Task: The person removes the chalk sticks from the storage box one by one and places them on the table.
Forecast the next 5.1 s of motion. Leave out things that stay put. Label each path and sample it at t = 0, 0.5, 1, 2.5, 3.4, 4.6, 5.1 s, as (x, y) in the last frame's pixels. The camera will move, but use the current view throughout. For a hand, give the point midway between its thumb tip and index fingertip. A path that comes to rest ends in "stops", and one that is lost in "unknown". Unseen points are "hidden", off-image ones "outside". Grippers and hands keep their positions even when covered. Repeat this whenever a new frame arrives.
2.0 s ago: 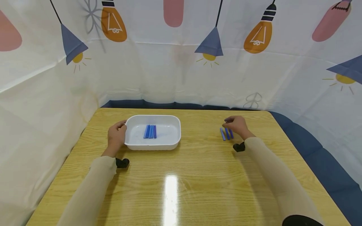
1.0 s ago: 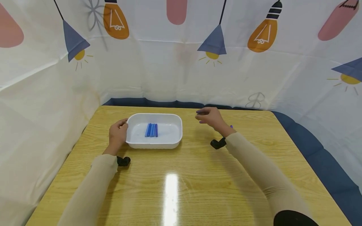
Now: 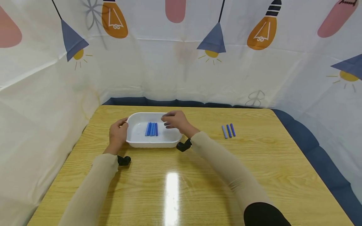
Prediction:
right hand: (161, 118) (157, 121) (156, 124) (154, 126) (155, 129) (156, 125) (159, 124)

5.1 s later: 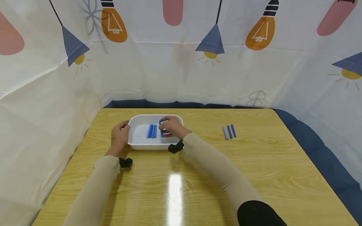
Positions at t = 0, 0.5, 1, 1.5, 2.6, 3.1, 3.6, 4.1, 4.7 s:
dark blue chalk stick: (161, 129) (167, 126) (181, 121) (193, 120) (213, 122) (219, 127) (221, 130) stops
right hand: (159, 125) (164, 123) (180, 117) (192, 115) (213, 118) (219, 122) (221, 127) stops

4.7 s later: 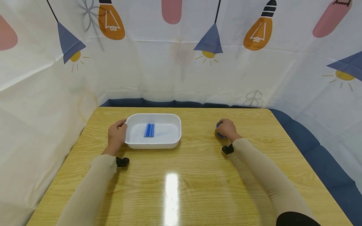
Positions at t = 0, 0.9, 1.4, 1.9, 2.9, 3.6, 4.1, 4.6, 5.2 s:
right hand: (219, 129) (217, 125) (212, 121) (206, 119) (192, 115) (176, 114) (164, 115) (157, 116) (152, 120)

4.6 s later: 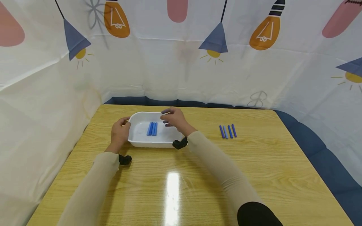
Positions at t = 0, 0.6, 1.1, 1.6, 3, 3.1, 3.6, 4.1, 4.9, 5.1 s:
right hand: (160, 115) (155, 119) (154, 121) (153, 122) (154, 126) stops

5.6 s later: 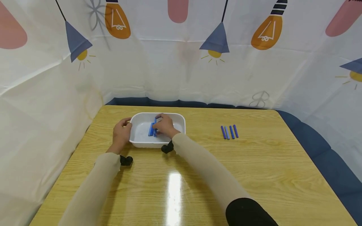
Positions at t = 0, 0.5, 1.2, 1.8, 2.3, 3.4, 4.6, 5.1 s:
medium blue chalk stick: (156, 126) (155, 124) (162, 120) (170, 116) (178, 115) (198, 116) (217, 128) (219, 131)
right hand: (153, 123) (152, 121) (160, 116) (168, 111) (176, 110) (197, 111) (216, 125) (218, 128)

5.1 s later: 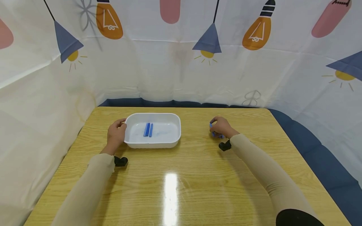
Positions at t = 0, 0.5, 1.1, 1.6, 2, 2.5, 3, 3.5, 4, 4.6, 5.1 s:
right hand: (211, 127) (212, 129) (213, 131) (215, 129) (212, 124) (207, 117) (202, 114) (191, 110) (175, 110) (159, 114) (149, 116)

